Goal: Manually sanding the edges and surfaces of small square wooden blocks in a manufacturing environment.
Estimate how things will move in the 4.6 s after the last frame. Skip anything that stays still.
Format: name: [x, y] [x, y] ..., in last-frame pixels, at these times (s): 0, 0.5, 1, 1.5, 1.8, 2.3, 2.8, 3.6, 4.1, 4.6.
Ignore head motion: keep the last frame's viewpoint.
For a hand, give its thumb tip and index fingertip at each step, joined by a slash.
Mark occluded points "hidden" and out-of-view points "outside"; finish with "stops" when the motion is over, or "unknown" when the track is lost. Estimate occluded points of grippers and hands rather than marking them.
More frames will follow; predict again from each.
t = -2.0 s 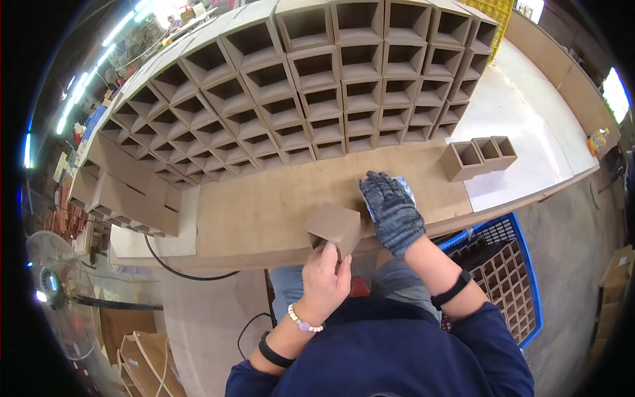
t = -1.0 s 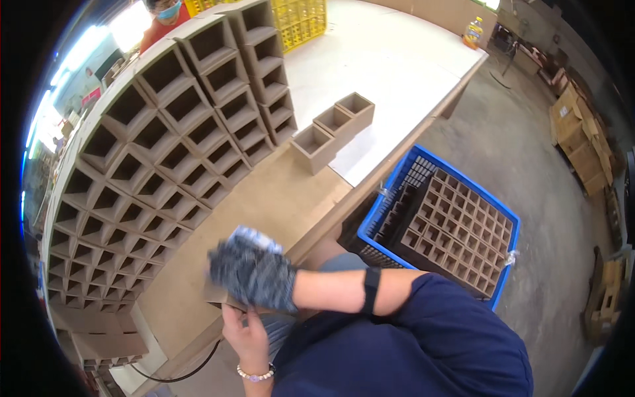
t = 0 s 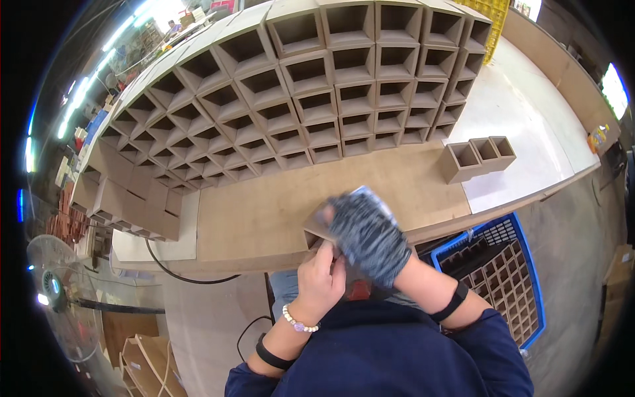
small square wooden box: [323, 226] [332, 229] [317, 230] [322, 227] [321, 229] [319, 235] [322, 245] [324, 235] [339, 231] [319, 230]
blue and white sandpaper sheet: [361, 208] [386, 199] [353, 218] [378, 196] [378, 196] [358, 202] [361, 215] [360, 209] [373, 198] [352, 214]
left hand: [340, 259]/[339, 243] [346, 262]/[339, 248] [337, 257]/[335, 247] [331, 252]/[327, 239] [329, 252]/[325, 238] [326, 257]/[324, 230] [306, 258]/[319, 233] [332, 260]/[332, 249] [343, 256]/[340, 239] [338, 253]/[331, 239]
right hand: [343, 232]/[334, 210] [355, 215]/[350, 192] [342, 233]/[332, 211] [347, 206]/[341, 186] [349, 210]/[340, 191] [347, 226]/[329, 205] [357, 253]/[335, 241] [353, 237]/[336, 216] [365, 216]/[354, 191] [339, 241]/[326, 219]

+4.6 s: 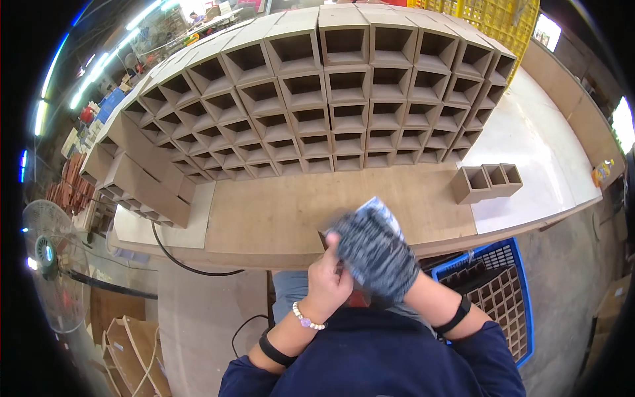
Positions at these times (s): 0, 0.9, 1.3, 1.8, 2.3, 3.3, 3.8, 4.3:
small square wooden box: [334, 234] [353, 233] [347, 234] [347, 237] [350, 259] [349, 252] [341, 232] [342, 232]
blue and white sandpaper sheet: [368, 222] [407, 214] [398, 214] [383, 214] [382, 219] [400, 207] [397, 211] [388, 211]
left hand: [350, 259]/[346, 244] [359, 263]/[354, 249] [357, 257]/[353, 254] [358, 267]/[354, 245] [329, 249]/[344, 245] [321, 242]/[340, 236] [323, 248]/[328, 228] [326, 258]/[330, 233]
right hand: [353, 247]/[344, 225] [372, 230]/[372, 205] [376, 230]/[372, 206] [372, 235]/[367, 214] [370, 242]/[357, 226] [391, 219]/[382, 193] [378, 216]/[373, 194] [394, 223]/[385, 188]

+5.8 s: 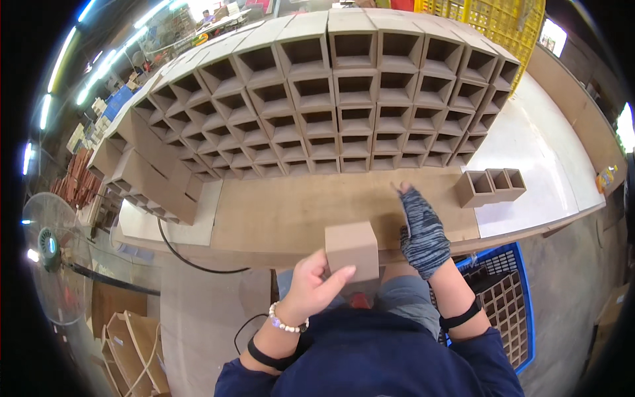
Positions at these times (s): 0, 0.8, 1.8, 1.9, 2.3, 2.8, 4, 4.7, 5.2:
small square wooden box: [351, 251] [333, 237] [353, 235] [346, 234] [337, 234] [362, 229] [455, 178] [457, 183] [457, 183]
small square wooden box: [140, 175] [140, 175] [140, 175] [140, 175] [140, 175] [140, 175] [128, 173] [323, 245] [347, 239]
blue and white sandpaper sheet: [405, 205] [403, 203] [404, 213] [382, 222] [372, 232] [382, 254] [460, 194] [363, 235] [380, 208]
left hand: [350, 267]/[352, 255] [325, 235]/[336, 242] [356, 268]/[354, 245] [357, 266]/[353, 245] [354, 260]/[349, 242] [357, 252]/[367, 237] [139, 173]/[134, 185] [346, 254]/[343, 252] [357, 267]/[352, 266]
right hand: [399, 222]/[394, 191] [413, 217]/[401, 185] [383, 222]/[379, 199] [369, 238]/[361, 214] [354, 251]/[347, 230] [384, 265]/[367, 249] [468, 208]/[461, 183] [356, 242]/[342, 222] [364, 223]/[361, 204]

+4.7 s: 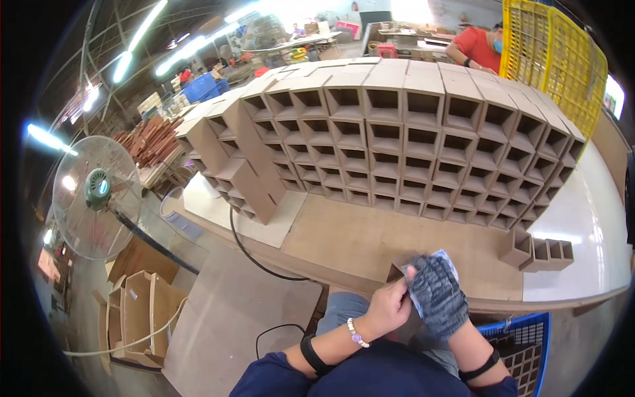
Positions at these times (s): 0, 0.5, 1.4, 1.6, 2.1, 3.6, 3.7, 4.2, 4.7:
small square wooden box: [402, 275] [417, 276] [412, 275] [416, 274] [414, 273] [422, 274] [418, 272] [412, 269] [413, 269]
blue and white sandpaper sheet: [433, 276] [451, 256] [450, 266] [458, 262] [446, 271] [456, 261] [457, 269] [434, 281] [458, 258]
left hand: [413, 289]/[410, 287] [417, 303]/[413, 301] [416, 300]/[407, 303] [415, 300]/[409, 302] [424, 298]/[415, 298] [422, 300]/[420, 295] [424, 301]/[419, 298] [422, 306]/[422, 295] [416, 293]/[416, 285]
right hand: [424, 280]/[418, 259] [434, 265]/[435, 248] [435, 276]/[435, 257] [434, 271]/[433, 253] [437, 274]/[436, 257] [436, 271]/[437, 250] [433, 278]/[435, 256] [415, 295]/[417, 272] [442, 275]/[442, 246]

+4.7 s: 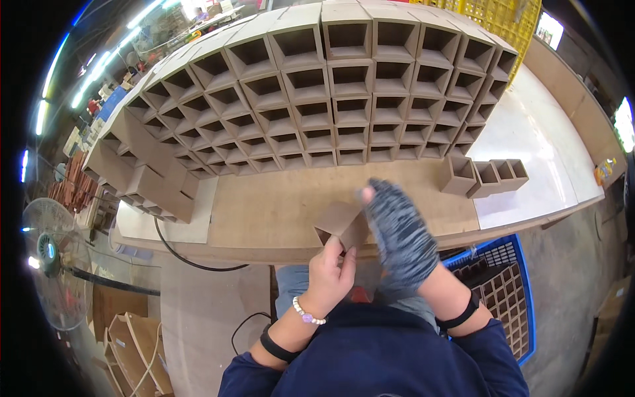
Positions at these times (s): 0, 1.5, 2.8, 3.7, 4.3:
small square wooden box: [339, 226] [339, 228] [340, 234] [334, 238] [331, 225]
blue and white sandpaper sheet: [384, 203] [382, 204] [387, 220] [365, 234] [356, 233]
left hand: [352, 252]/[349, 243] [358, 254]/[350, 255] [360, 264]/[354, 248] [356, 266]/[353, 259] [354, 258]/[348, 250]
right hand: [372, 226]/[361, 194] [368, 219]/[364, 196] [362, 235]/[358, 211] [356, 248]/[348, 227] [345, 247]/[333, 220]

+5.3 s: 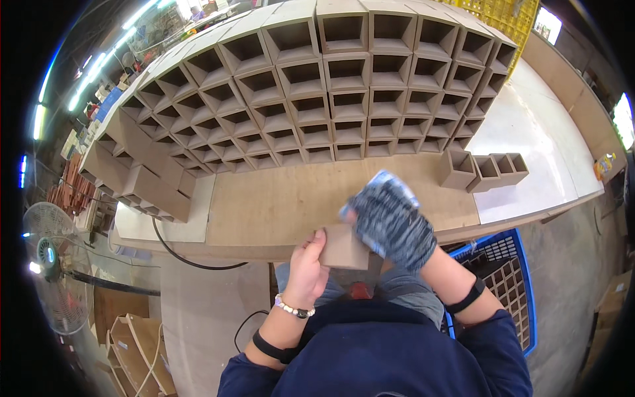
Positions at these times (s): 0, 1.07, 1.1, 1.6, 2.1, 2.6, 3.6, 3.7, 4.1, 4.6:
small square wooden box: [345, 247] [342, 253] [343, 253] [326, 255] [333, 258] [344, 254] [340, 231] [338, 230] [345, 258] [342, 247]
blue and white sandpaper sheet: [379, 198] [386, 205] [386, 206] [359, 238] [365, 229] [381, 205] [389, 203] [386, 199] [375, 206] [380, 218]
left hand: [317, 230]/[331, 226] [308, 227]/[330, 225] [308, 227]/[330, 225] [306, 231]/[321, 226] [320, 240]/[331, 234] [317, 238]/[332, 233] [326, 259]/[330, 229] [326, 260]/[331, 231] [330, 261]/[346, 244] [338, 261]/[346, 240]
right hand: [363, 238]/[349, 221] [391, 213]/[374, 185] [392, 217]/[375, 186] [353, 256]/[333, 235] [355, 259]/[337, 241] [366, 229]/[353, 208] [380, 209]/[376, 185] [381, 214]/[373, 187] [369, 250]/[345, 236] [373, 244]/[357, 223]

